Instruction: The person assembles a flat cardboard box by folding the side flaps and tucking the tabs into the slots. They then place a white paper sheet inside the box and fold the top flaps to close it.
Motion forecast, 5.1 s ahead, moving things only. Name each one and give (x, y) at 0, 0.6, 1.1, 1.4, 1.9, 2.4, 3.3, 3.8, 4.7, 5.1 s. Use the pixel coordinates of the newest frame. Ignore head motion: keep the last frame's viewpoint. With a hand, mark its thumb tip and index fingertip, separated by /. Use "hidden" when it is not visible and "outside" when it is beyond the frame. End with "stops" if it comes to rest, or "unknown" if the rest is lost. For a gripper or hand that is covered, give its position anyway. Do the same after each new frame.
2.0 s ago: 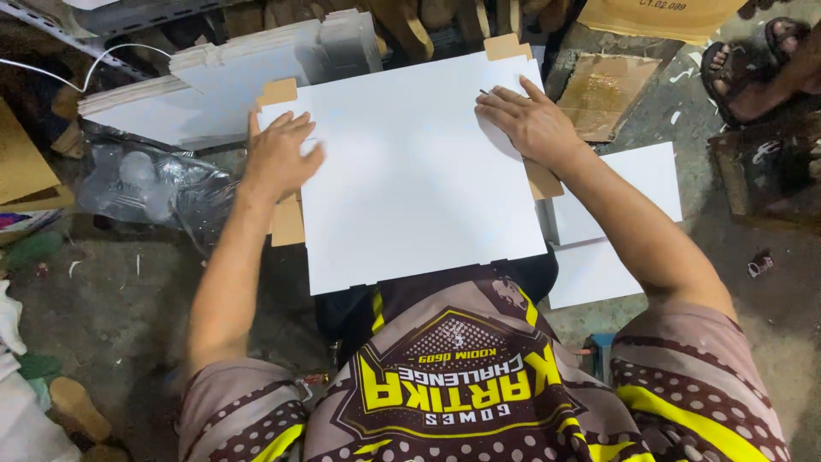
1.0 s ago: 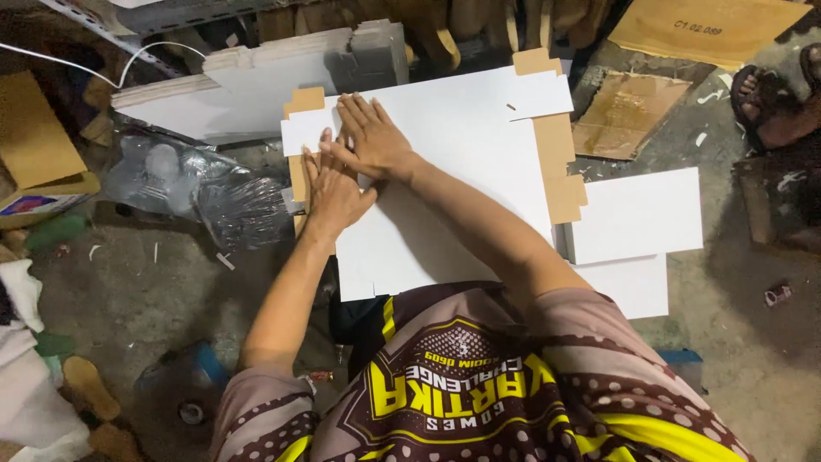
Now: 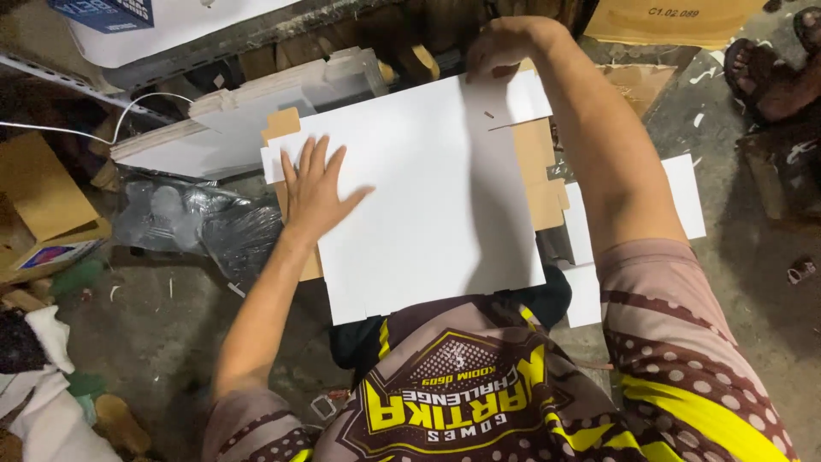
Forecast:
white and brown cardboard box blank: (417, 193) (420, 188) (415, 196) (410, 196) (410, 188) (409, 189) (412, 199) (406, 189) (398, 156) (399, 155)
left hand: (372, 189)/(343, 148) (456, 72)/(439, 79) (339, 116)/(328, 120) (336, 123)/(331, 127) (304, 150)/(325, 132) (313, 221)/(332, 195) (330, 245)/(336, 210) (313, 217)/(325, 195) (321, 134)/(291, 153) (323, 146)/(296, 135)
right hand: (478, 80)/(479, 86) (479, 61)/(476, 62) (467, 76)/(470, 65) (479, 68)/(457, 40) (515, 196)/(482, 165) (523, 181)/(485, 161) (505, 201)/(483, 158) (499, 174)/(479, 152) (470, 115)/(502, 73) (468, 118)/(516, 74)

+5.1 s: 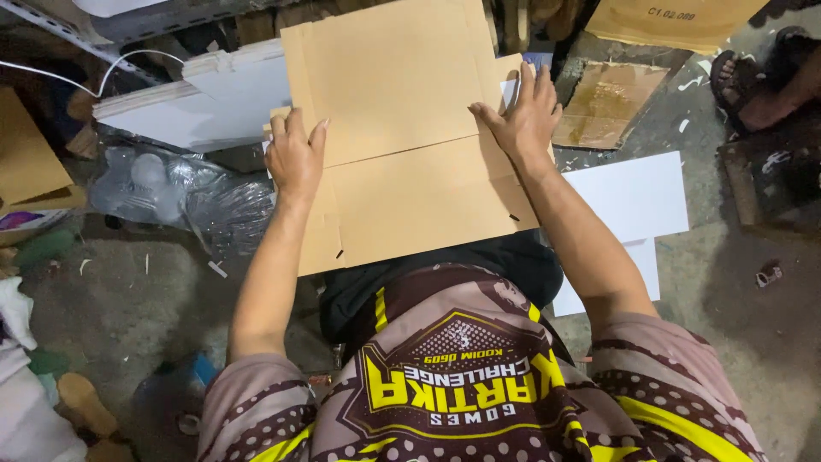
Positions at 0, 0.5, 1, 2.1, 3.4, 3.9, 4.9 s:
white and brown cardboard box blank: (404, 139) (414, 151) (417, 152) (415, 150) (412, 149) (411, 145) (407, 142)
left hand: (326, 123)/(299, 110) (358, 161)/(326, 137) (345, 173)/(320, 138) (351, 165)/(320, 140) (363, 167)/(339, 127) (451, 164)/(434, 122) (450, 163)/(433, 121)
right hand: (475, 105)/(526, 64) (488, 125)/(536, 78) (321, 194)/(332, 138) (446, 156)/(464, 110) (464, 152)/(483, 113) (546, 109)/(541, 95) (510, 120)/(513, 109)

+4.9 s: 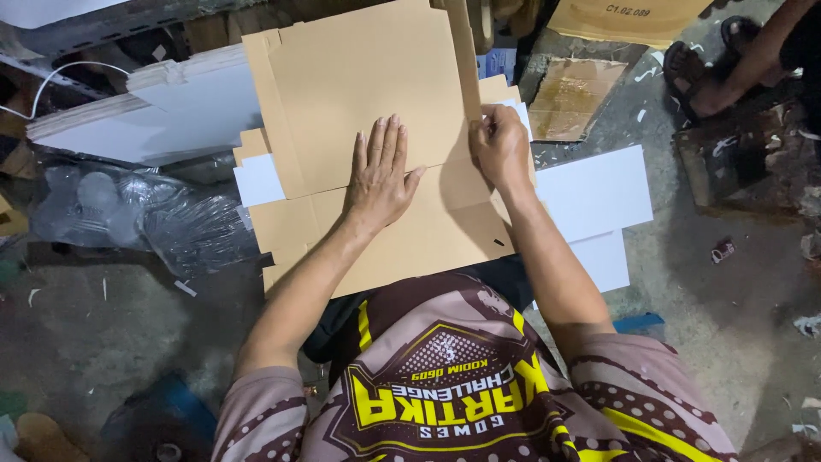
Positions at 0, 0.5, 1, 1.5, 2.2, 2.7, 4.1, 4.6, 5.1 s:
white and brown cardboard box blank: (378, 151) (376, 156) (381, 159) (382, 156) (376, 151) (382, 141) (394, 146) (398, 154) (399, 161)
left hand: (424, 171)/(404, 129) (424, 170)/(408, 128) (457, 191)/(454, 147) (462, 187)/(457, 144) (460, 189)/(458, 145) (460, 190)/(459, 145) outside outside unknown
right hand: (481, 124)/(483, 113) (451, 135)/(442, 127) (467, 172)/(456, 144) (465, 127)/(478, 65) (462, 103)/(463, 93) (453, 64)/(464, 61) (465, 6)/(477, 23) (453, 95)/(456, 95) (473, 87)/(478, 94)

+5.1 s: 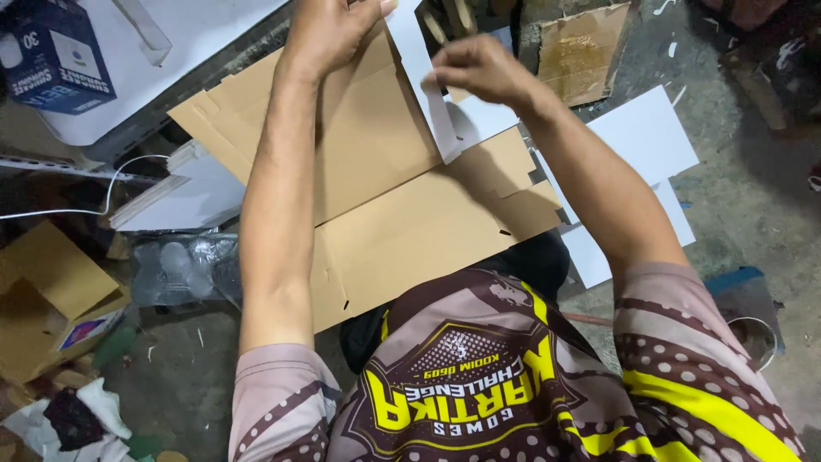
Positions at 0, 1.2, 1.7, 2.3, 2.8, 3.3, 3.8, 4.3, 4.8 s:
right hand: (425, 85)/(434, 89) outside/(436, 11) outside/(433, 18) outside/(446, 7) (423, 8)/(411, 5) (421, 23)/(412, 7) (423, 22)/(413, 12) (421, 24)/(411, 16) (426, 13)/(415, 8)

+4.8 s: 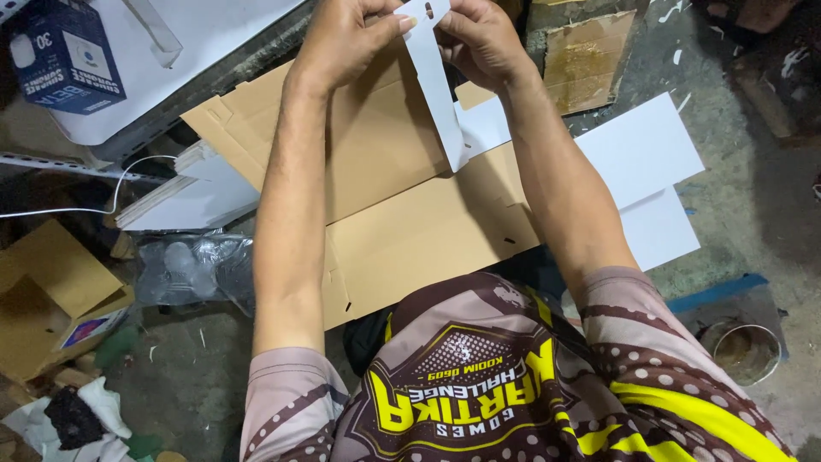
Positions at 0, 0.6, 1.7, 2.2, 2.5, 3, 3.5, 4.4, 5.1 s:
left hand: (410, 21)/(419, 21) (397, 15)/(370, 24) (398, 9)/outside unknown
right hand: (438, 17)/(427, 12) outside/(543, 7) (448, 45)/(446, 28) outside/(480, 28) (453, 1)/(487, 26) (449, 4)/(471, 30) (434, 16)/(487, 32) (443, 1)/(469, 33) (437, 33)/(438, 32)

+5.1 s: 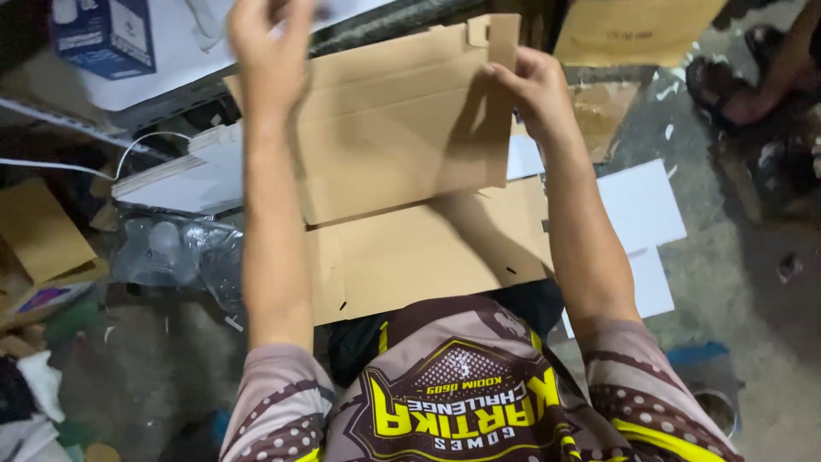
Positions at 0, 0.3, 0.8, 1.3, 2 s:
white and brown cardboard box blank: (404, 173) (391, 160) (387, 165) (382, 163) (390, 165)
left hand: (269, 1)/(272, 8) (248, 150)/(236, 147) (304, 189)/(301, 183) (297, 195)/(294, 179) (307, 203)/(299, 196)
right hand: (486, 67)/(485, 66) (484, 82)/(503, 93) (482, 73)/(488, 61) (289, 82)/(311, 60) (312, 90)/(330, 84)

